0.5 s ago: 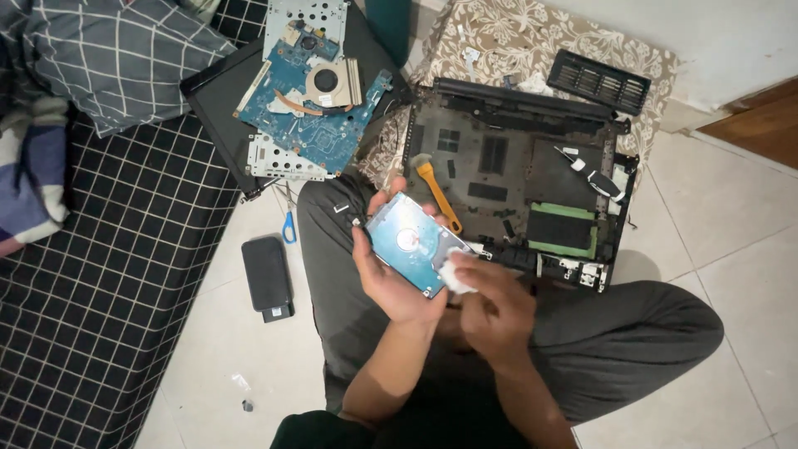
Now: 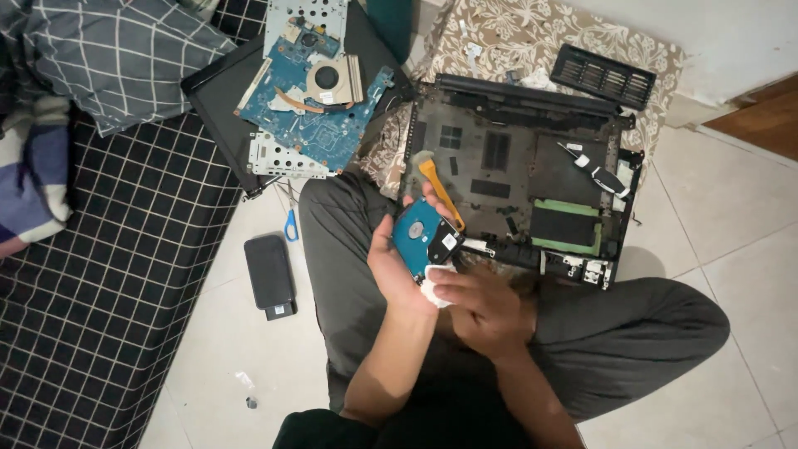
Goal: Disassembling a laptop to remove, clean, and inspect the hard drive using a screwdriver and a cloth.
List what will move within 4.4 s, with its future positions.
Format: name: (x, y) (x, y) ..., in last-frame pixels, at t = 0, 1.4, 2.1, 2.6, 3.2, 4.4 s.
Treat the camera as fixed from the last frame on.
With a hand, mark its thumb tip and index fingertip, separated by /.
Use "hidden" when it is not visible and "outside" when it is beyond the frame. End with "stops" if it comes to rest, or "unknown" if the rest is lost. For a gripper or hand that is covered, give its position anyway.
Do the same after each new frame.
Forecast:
blue and silver laptop hard drive: (424, 241) (445, 243) (430, 248) (421, 251) (452, 250) (446, 216)
small white cloth: (435, 286) (465, 269) (478, 270) (467, 278) (471, 261) (474, 236)
left hand: (391, 214)/(407, 201) (440, 222)/(447, 195) (401, 227)/(418, 193) (376, 232)/(389, 191) (432, 229)/(451, 194) (471, 218)/(470, 185)
right hand: (445, 286)/(428, 292) (476, 272)/(454, 277) (486, 275)/(461, 279) (481, 281)/(457, 288) (486, 265)/(462, 269) (486, 230)/(470, 226)

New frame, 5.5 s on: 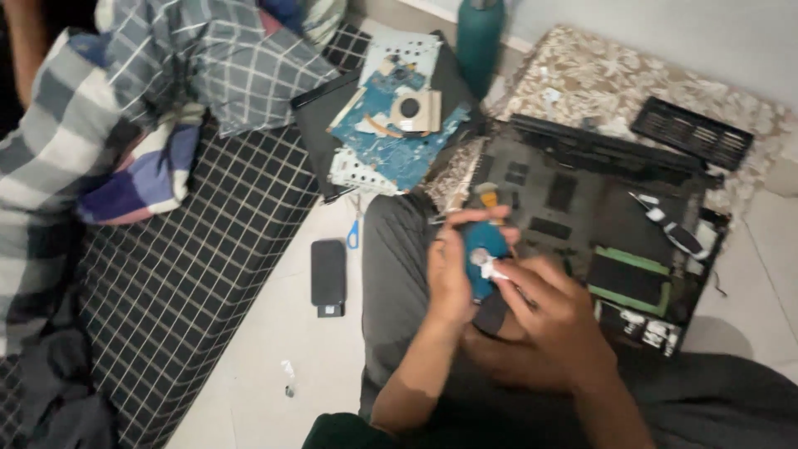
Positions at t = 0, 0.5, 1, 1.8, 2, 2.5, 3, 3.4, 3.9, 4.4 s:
blue and silver laptop hard drive: (484, 257) (518, 274) (534, 292) (543, 285) (556, 289) (546, 303) (521, 284) (524, 281) (508, 276) (494, 267)
small white cloth: (490, 268) (539, 264) (576, 273) (528, 308) (570, 296) (557, 295) (550, 272) (529, 279) (513, 273) (497, 282)
left hand: (452, 231)/(485, 222) (468, 249)/(541, 240) (464, 259)/(560, 251) (474, 290)/(571, 257) (496, 305)/(577, 263) (541, 307)/(580, 266) (478, 276)/(550, 248) (481, 264)/(556, 254) (459, 234)/(538, 227) (437, 237)/(512, 229)
right hand: (501, 286)/(497, 268) (543, 270)/(540, 263) (570, 275)/(583, 261) (523, 314)/(520, 306) (561, 302)/(566, 289) (566, 296)/(556, 288) (547, 289)/(547, 292) (525, 300)/(520, 299) (516, 290)/(507, 284) (496, 317)/(488, 304)

